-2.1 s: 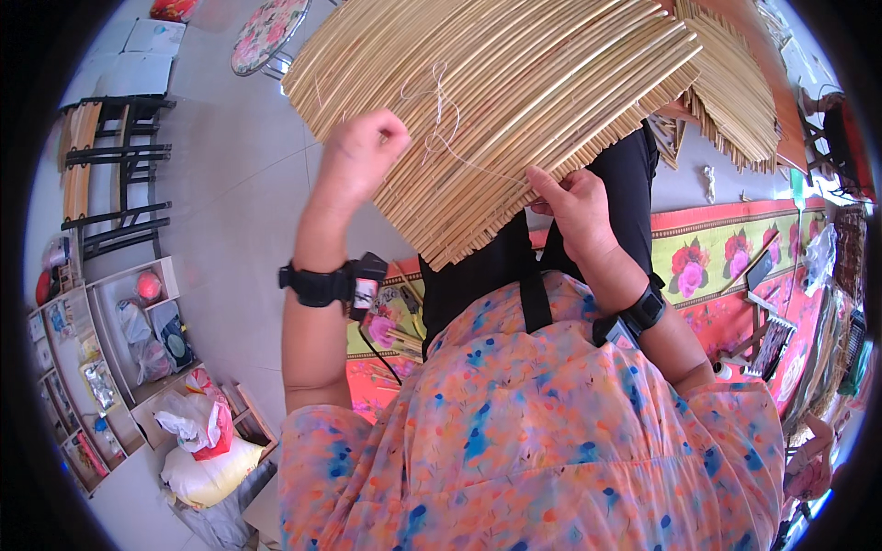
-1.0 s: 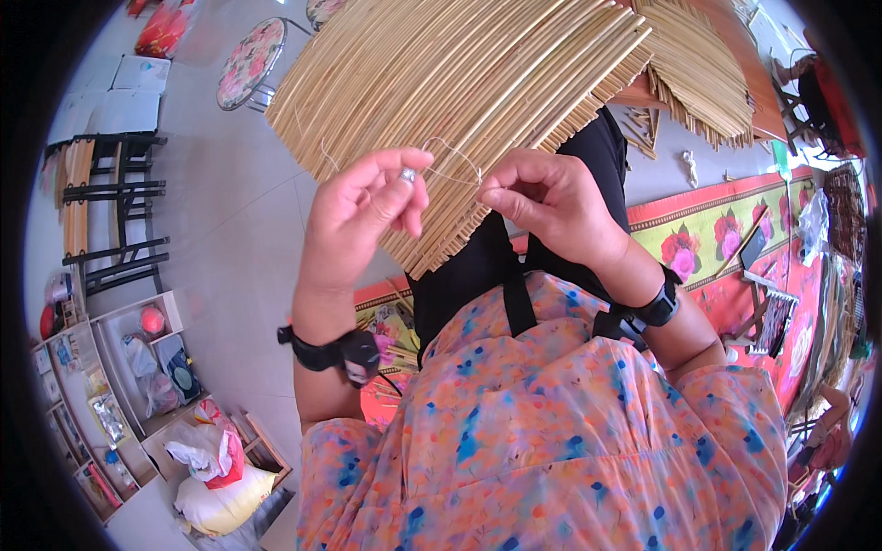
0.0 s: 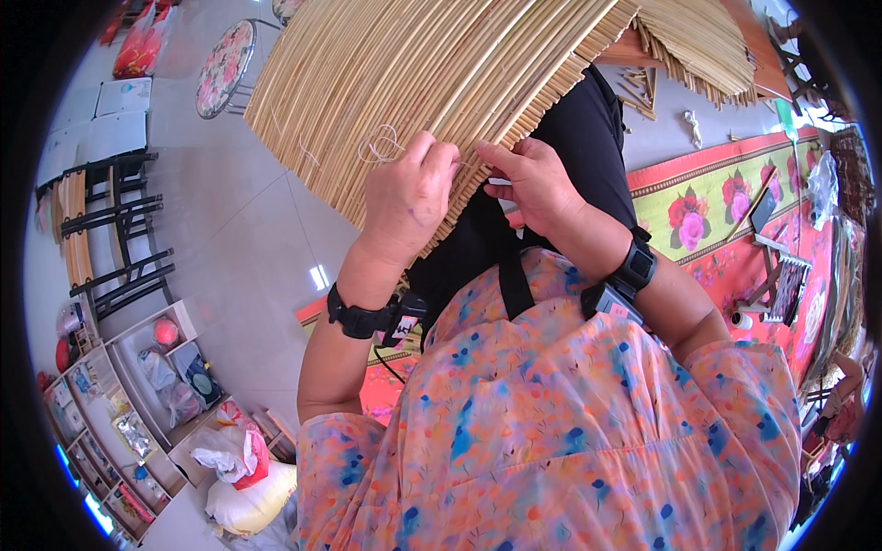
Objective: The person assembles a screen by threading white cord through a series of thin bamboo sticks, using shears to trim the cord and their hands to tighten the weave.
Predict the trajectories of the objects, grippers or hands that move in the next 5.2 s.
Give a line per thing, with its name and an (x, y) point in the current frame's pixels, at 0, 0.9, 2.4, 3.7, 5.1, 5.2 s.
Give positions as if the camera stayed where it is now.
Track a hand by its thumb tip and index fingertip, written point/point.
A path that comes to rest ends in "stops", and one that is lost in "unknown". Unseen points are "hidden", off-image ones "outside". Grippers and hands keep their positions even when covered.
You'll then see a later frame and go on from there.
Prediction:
large bamboo stick mat: (427, 83) (421, 100) (626, 39) (431, 59) (414, 60) (414, 60)
white cord with needle: (386, 146) (409, 152) (319, 264) (509, 111) (538, 106) (541, 105)
left hand: (455, 164)/(450, 162) (414, 181)/(410, 179) (209, 244)/(185, 218) (473, 116)/(478, 93) unknown
right hand: (478, 143)/(480, 151) (479, 143)/(480, 149) (703, 91)/(694, 77) (579, 118)/(580, 99) (566, 123)/(575, 114) (566, 124)/(573, 112)

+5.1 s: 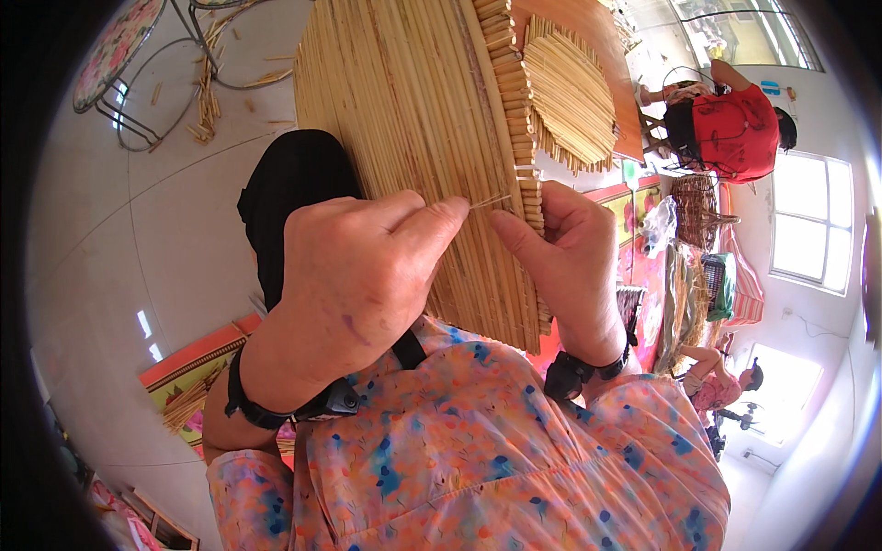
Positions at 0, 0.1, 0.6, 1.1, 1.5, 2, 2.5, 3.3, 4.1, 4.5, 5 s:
large bamboo stick mat: (425, 145) (425, 145) (426, 145) (425, 143) (444, 145) (429, 115) (412, 92) (408, 87) (421, 92) (398, 115) (394, 139)
white cord with needle: (485, 203) (487, 203) (486, 202) (488, 202) (454, 196) hidden hidden hidden (379, 222) (408, 195) (411, 200)
right hand: (493, 215)/(496, 204) (492, 216)/(495, 201) (494, 215)/(497, 205) (488, 217)/(496, 215) (508, 213)/(474, 182) (447, 253)/(426, 184) (429, 257)/(437, 162) (446, 259)/(425, 172) (439, 281)/(439, 172) (437, 223)/(434, 178) (441, 218)/(448, 192)

